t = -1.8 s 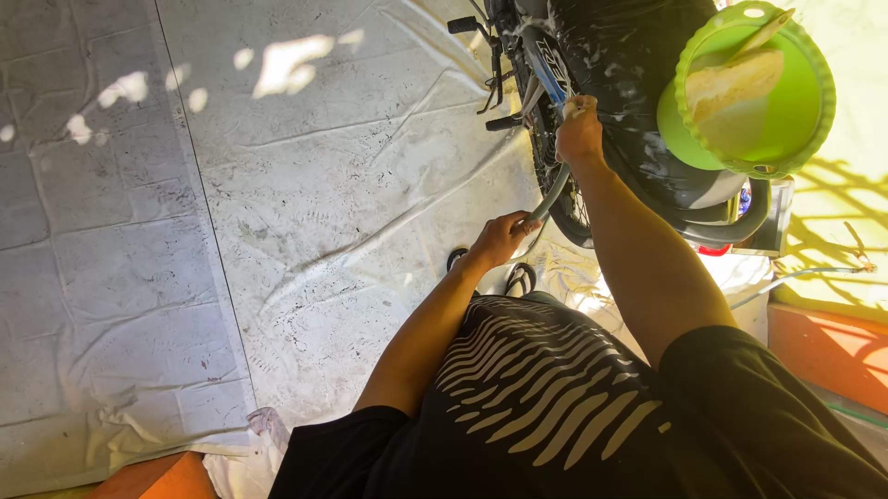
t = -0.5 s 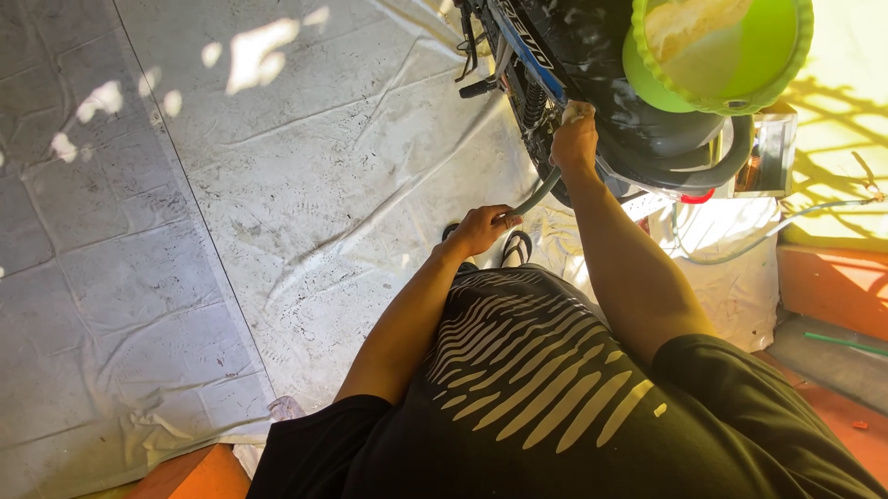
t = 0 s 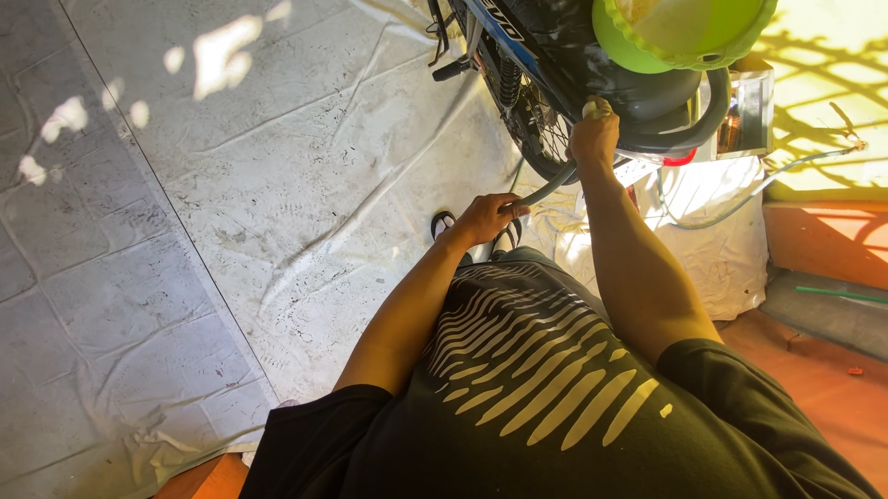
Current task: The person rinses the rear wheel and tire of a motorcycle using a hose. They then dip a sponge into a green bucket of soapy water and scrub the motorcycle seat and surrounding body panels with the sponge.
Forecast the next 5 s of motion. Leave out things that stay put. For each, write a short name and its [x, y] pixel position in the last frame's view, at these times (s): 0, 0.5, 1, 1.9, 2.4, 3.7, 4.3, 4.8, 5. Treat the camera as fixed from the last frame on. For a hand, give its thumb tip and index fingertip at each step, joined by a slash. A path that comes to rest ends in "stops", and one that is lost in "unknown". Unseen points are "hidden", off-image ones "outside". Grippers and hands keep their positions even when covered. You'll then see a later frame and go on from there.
grey-green water hose: [547, 189] [541, 175] [515, 146] [501, 136] [498, 133] [507, 148] [509, 155] [514, 169] [516, 174]
left hand: [526, 207]/[527, 209] [517, 197]/[519, 197] [500, 176]/[497, 174] [490, 167]/[492, 168] [487, 166]/[489, 166] [492, 177]/[493, 176] [495, 182]/[491, 185] [497, 195]/[495, 194] [500, 198]/[497, 198]
right hand: [588, 115]/[583, 104] [578, 97]/[570, 85] [541, 59]/[523, 38] [512, 43]/[494, 34] [514, 45]/[492, 28] [514, 66]/[501, 57] [529, 71]/[511, 61] [535, 85]/[521, 82] [539, 85]/[529, 85]

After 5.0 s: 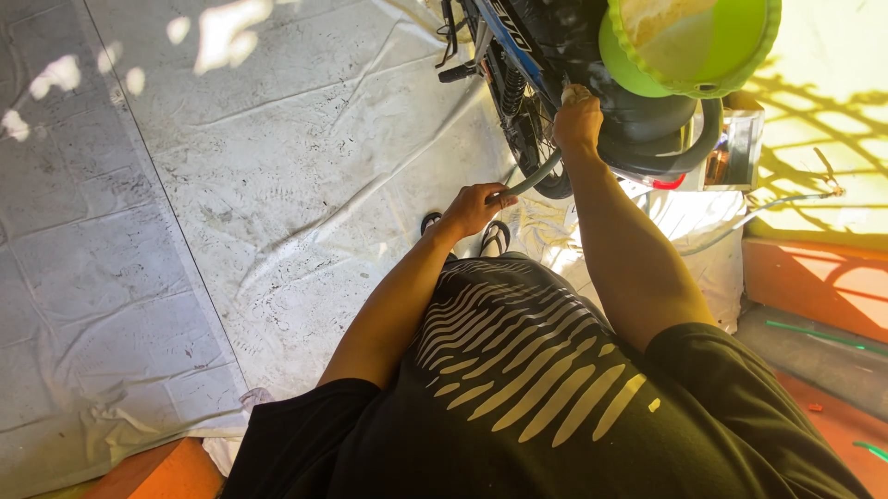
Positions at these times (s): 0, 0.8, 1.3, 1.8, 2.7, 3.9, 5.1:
grey-green water hose: [534, 179] [522, 193] [526, 198] [548, 210] [560, 221] [546, 239] [726, 214]
left hand: [516, 200]/[512, 200] [509, 213]/[506, 207] [507, 212]/[504, 206] [513, 215]/[514, 212] [522, 230]/[518, 227] [536, 273]/[532, 271] [611, 142]/[622, 138]
right hand: [574, 95]/[563, 92] [582, 118]/[568, 104] [563, 104]/[551, 97] [563, 107]/[550, 103] [586, 137]/[570, 128] [552, 165]/[543, 158] [673, 147]/[671, 133]

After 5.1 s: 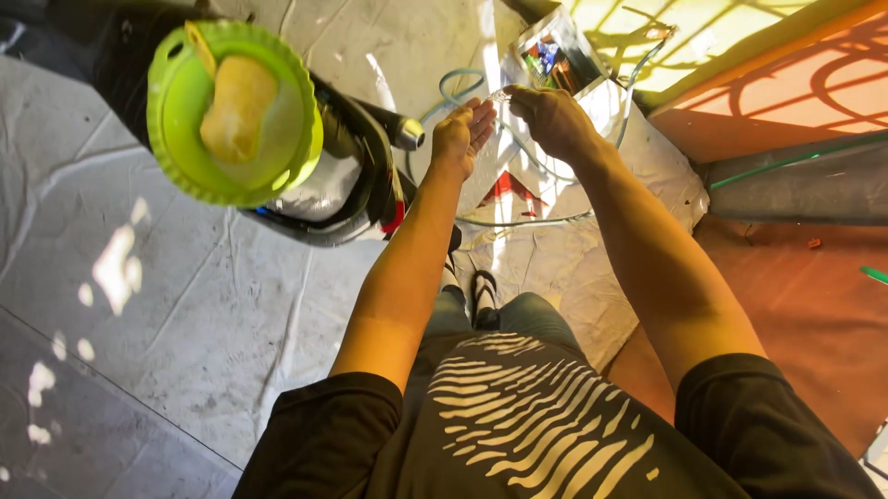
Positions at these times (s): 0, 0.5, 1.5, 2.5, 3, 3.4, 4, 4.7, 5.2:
grey-green water hose: [534, 222] [616, 11] [768, 117] stops
yellow sponge: [237, 108] [237, 108] [237, 108] [237, 108] outside outside outside [523, 40] [521, 47]
left hand: [467, 113]/[477, 101] [525, 63]/[531, 50] [498, 100]/[500, 98] [429, 88]/[419, 60] [355, 127]/[335, 94] [371, 32]/outside outside [509, 49]/[515, 6] [528, 49]/[544, 12]
right hand: [512, 104]/[506, 87] [560, 42]/[553, 36] [554, 21]/[550, 36] [418, 48]/[404, 30] outside outside outside [549, 51]/[550, 36] [550, 70]/[573, 18]

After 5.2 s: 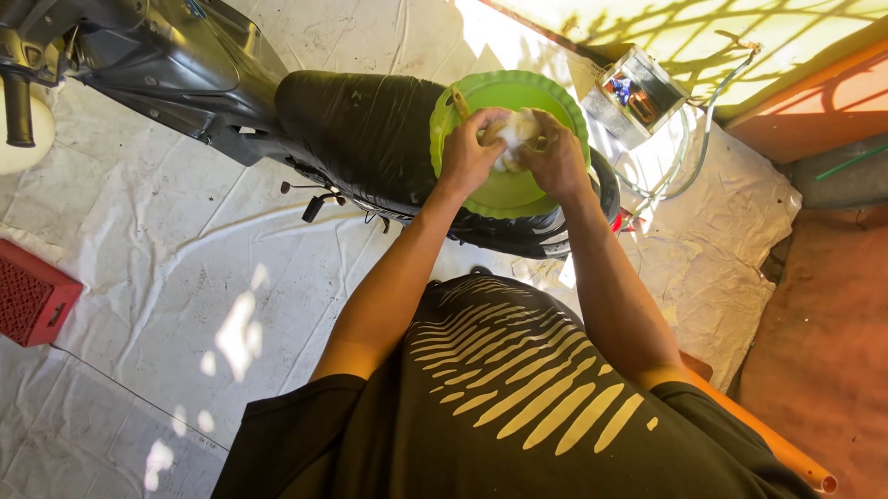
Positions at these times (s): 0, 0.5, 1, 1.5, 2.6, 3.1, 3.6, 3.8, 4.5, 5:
yellow sponge: [513, 137] [507, 141] [516, 124] [519, 116] [521, 117] [532, 122] [541, 104] [540, 104] [544, 95] [422, 185]
left hand: [503, 143]/[508, 115] [496, 148]/[499, 126] [488, 130]/[505, 98] [478, 119]/[492, 80] [496, 112]/[494, 97] [523, 123]/[520, 99] [518, 114]/[522, 80] [516, 114]/[521, 80] [522, 73]/[527, 61] [417, 168]/[427, 150]
right hand: [525, 153]/[533, 112] [527, 149]/[519, 122] [531, 133]/[536, 101] [545, 124]/[559, 99] [528, 130]/[552, 109] [539, 139]/[555, 118] [560, 117]/[558, 97] [561, 118]/[557, 97] [561, 118]/[584, 83] [409, 196]/[418, 177]

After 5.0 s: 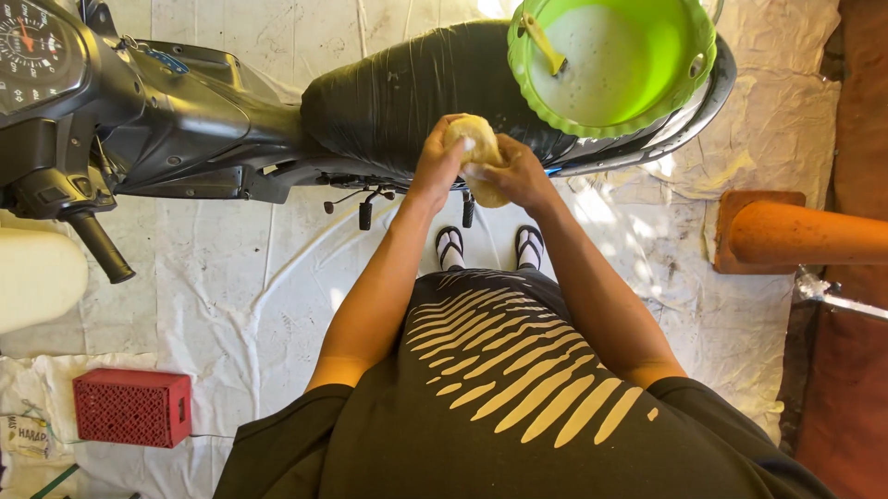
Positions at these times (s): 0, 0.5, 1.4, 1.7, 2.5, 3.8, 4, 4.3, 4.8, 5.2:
yellow sponge: [479, 157] [522, 201] [468, 195] [444, 200] [442, 217] [510, 199] [466, 203] [433, 206] [478, 203] [422, 200]
left hand: [469, 142]/[470, 118] [444, 173]/[445, 155] [424, 200]/[416, 197] [406, 201]/[393, 204] [414, 214]/[408, 203] [400, 217]/[404, 208] [400, 218]/[404, 211] [402, 219]/[405, 209] [400, 212]/[404, 203] [392, 209]/[395, 200]
right hand: [473, 175]/[472, 151] [528, 188]/[535, 193] [490, 184]/[493, 184] [463, 198]/[469, 194] [468, 208]/[474, 209] [537, 198]/[537, 204] [491, 196]/[497, 204] [446, 196]/[457, 194] [504, 192]/[508, 200] [425, 195]/[440, 199]

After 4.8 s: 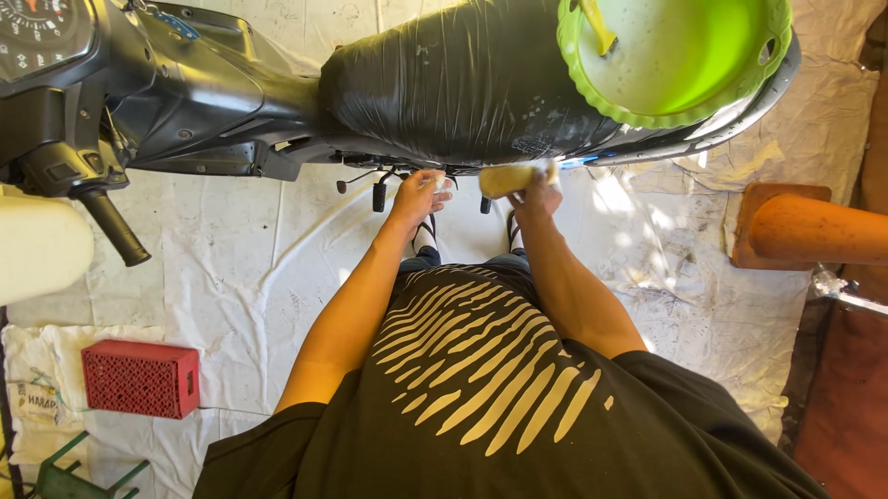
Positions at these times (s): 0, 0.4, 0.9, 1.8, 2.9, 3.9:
yellow sponge: [513, 177] [456, 171] [542, 176] [537, 178] [560, 181] [632, 167]
left hand: [437, 181]/[441, 172] [430, 177]/[432, 168] [451, 172]/[456, 166] [472, 170]/[473, 162] [540, 213]/[549, 172] [603, 184]/[610, 164]
right hand: [543, 167]/[545, 177] [460, 166]/[474, 172] [578, 163]/[586, 169] [570, 165]/[571, 183] [590, 162]/[605, 160] [641, 174]/[644, 160]

